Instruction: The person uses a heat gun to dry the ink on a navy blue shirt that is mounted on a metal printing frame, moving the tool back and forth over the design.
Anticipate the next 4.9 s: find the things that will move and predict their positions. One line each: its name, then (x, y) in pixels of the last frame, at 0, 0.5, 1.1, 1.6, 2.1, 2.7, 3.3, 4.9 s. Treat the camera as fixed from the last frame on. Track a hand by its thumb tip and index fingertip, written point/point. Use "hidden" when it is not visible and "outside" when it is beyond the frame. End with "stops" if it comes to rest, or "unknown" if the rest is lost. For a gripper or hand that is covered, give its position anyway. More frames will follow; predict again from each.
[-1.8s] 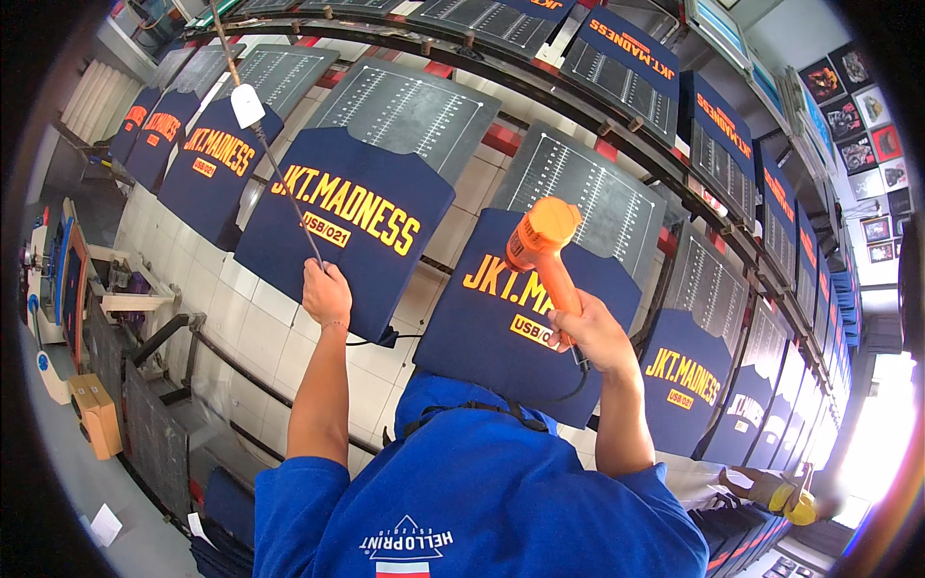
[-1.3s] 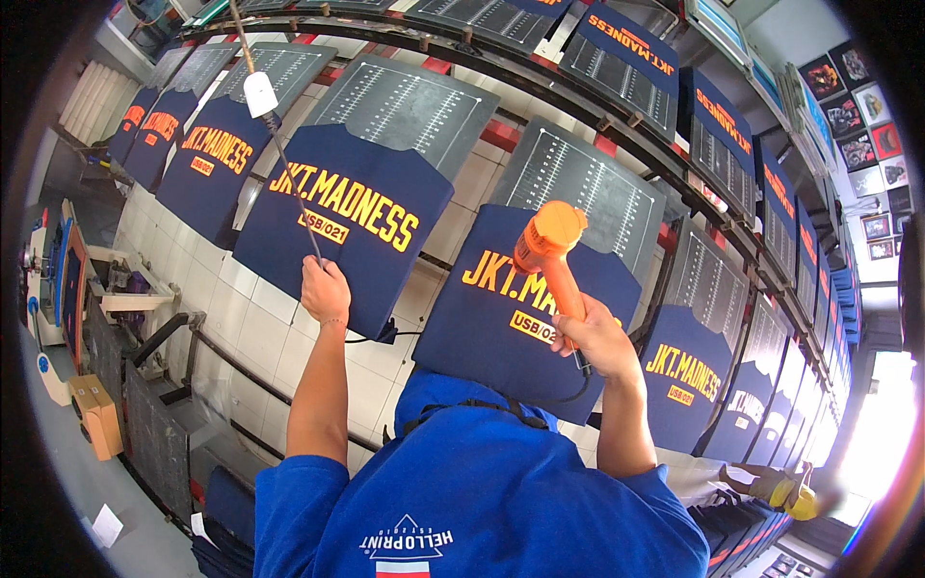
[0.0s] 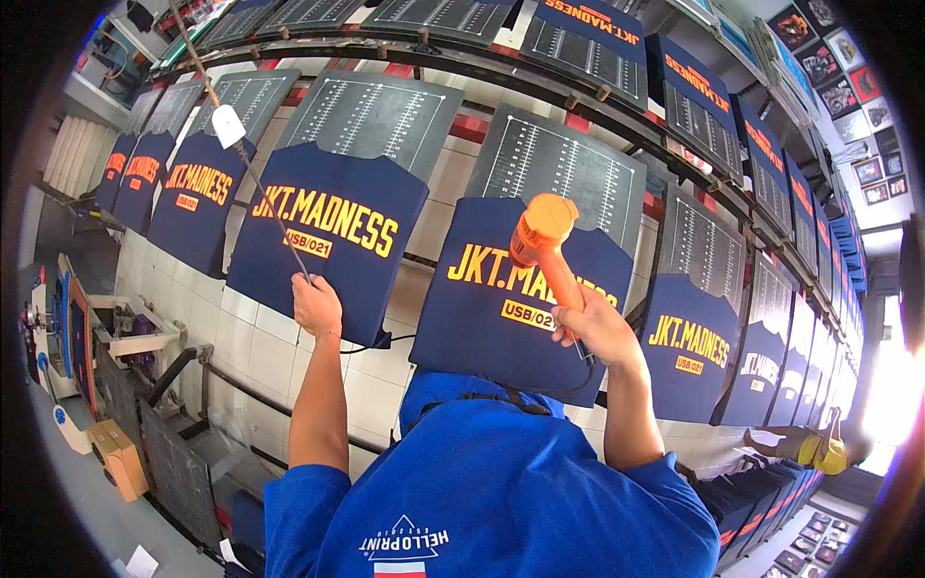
orange heat gun: (548, 246) (554, 260) (570, 246) (563, 282) (581, 257) (584, 297) (590, 278) (608, 292)
power cord with white socket: (264, 198) (260, 200) (239, 204) (251, 185) (246, 190) stops
left hand: (311, 275)/(303, 278) (311, 276)/(304, 280) (292, 282)/(294, 281) (291, 274)/(274, 266) (469, 292)/(462, 258) (486, 290)/(477, 254) (489, 268)/(478, 232) (481, 314)/(470, 278)
right hand: (553, 310)/(552, 302) (561, 327)/(561, 322) (567, 307)/(566, 305) (558, 349)/(562, 346) (567, 317)/(569, 314) (571, 359)/(572, 355) (575, 340)/(577, 336) (598, 351)/(598, 346)

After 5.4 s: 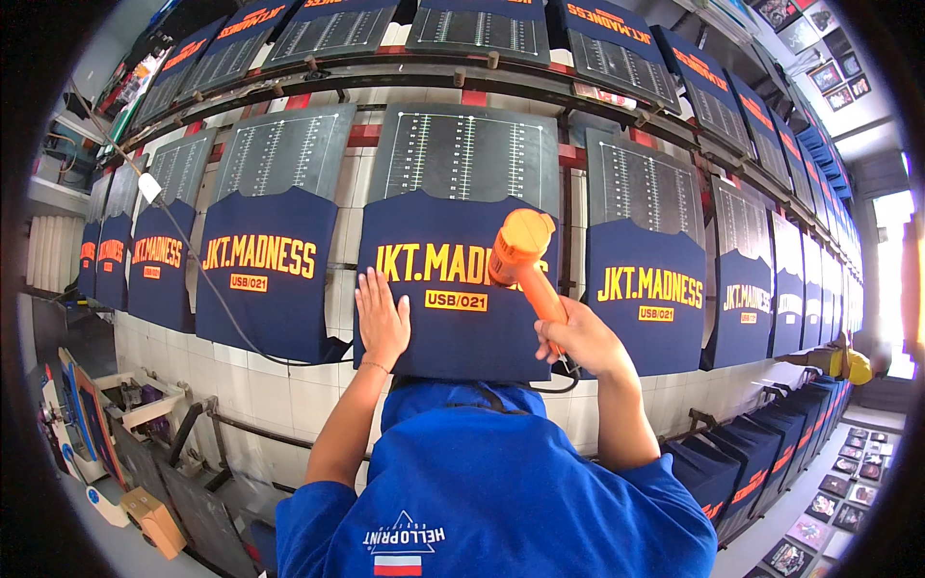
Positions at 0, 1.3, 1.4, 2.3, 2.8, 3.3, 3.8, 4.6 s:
orange heat gun: (523, 260) (538, 270) (540, 276) (560, 245) (581, 259) (575, 251) (583, 279) (527, 295)
left hand: (405, 301)/(380, 274) (410, 228)/(393, 201) (410, 239)/(394, 211) (443, 224)/(435, 193) (418, 233)/(407, 203) (412, 293)/(395, 260) (398, 253)/(380, 227) (401, 292)/(382, 263)
right hand: (535, 322)/(539, 319) (536, 335)/(537, 330) (537, 341)/(539, 335) (548, 302)/(550, 301) (565, 313)/(566, 312) (563, 307)/(563, 308) (572, 337)/(573, 337) (523, 363)/(527, 361)

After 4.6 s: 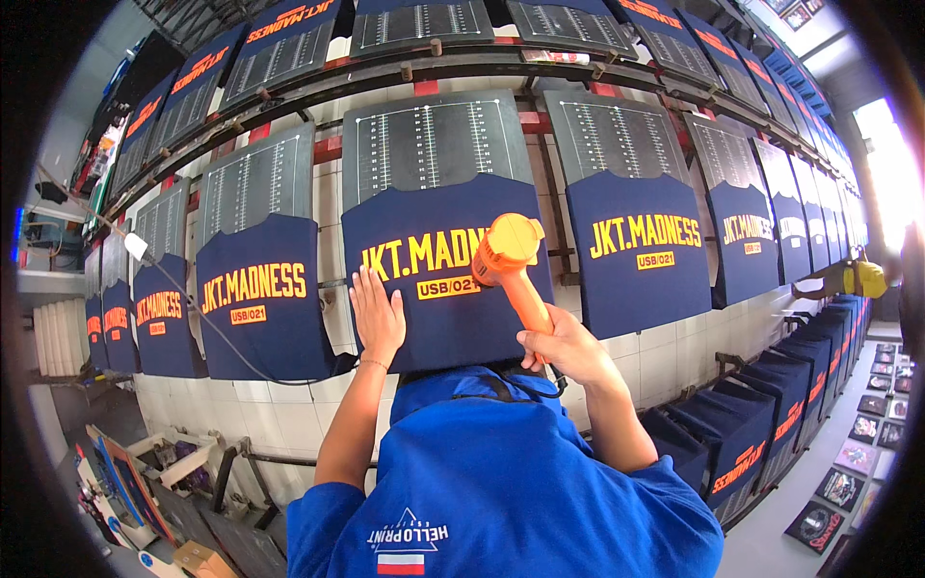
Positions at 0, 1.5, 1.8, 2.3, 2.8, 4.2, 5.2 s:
orange heat gun: (512, 266) (492, 272) (472, 269) (456, 276) (441, 281) (466, 273) (698, 237)
power cord with white socket: (188, 298) (188, 298) (188, 298) (188, 298) (188, 298) (209, 304) (460, 263)
left hand: (395, 293)/(370, 269) (401, 308)/(387, 274) (395, 292)/(378, 260) (391, 307)/(375, 275) (389, 314)/(370, 284) (308, 364)/(320, 372) (509, 342)/(505, 354)
right hand: (522, 335)/(527, 333) (485, 339)/(492, 334) (471, 338)/(478, 334) (459, 345)/(465, 337) (449, 350)/(455, 344) (483, 331)/(476, 328) (709, 282)/(697, 247)

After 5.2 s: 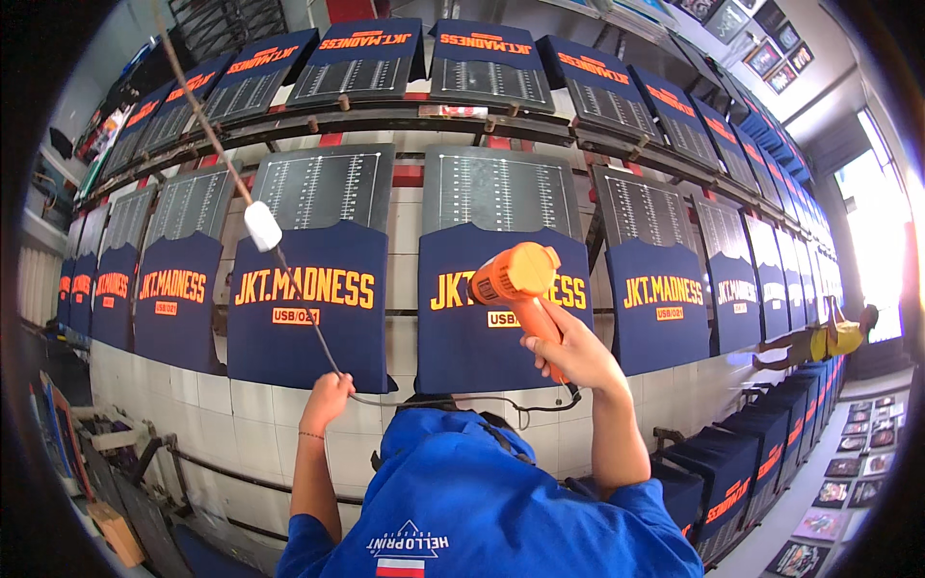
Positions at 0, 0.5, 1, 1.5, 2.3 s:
orange heat gun: (523, 290) (473, 252) (466, 249) (462, 250) (454, 282)
power cord with white socket: (301, 295) (234, 302) (244, 294) (236, 296) hidden
left hand: (348, 379)/(349, 391) (283, 367)/(278, 365) (279, 361)/(265, 364) (280, 359)/(264, 364) unknown
right hand: (530, 343)/(529, 302) (488, 282)/(482, 274) (482, 279)/(474, 268) (480, 281)/(472, 269) (475, 315)/(463, 296)

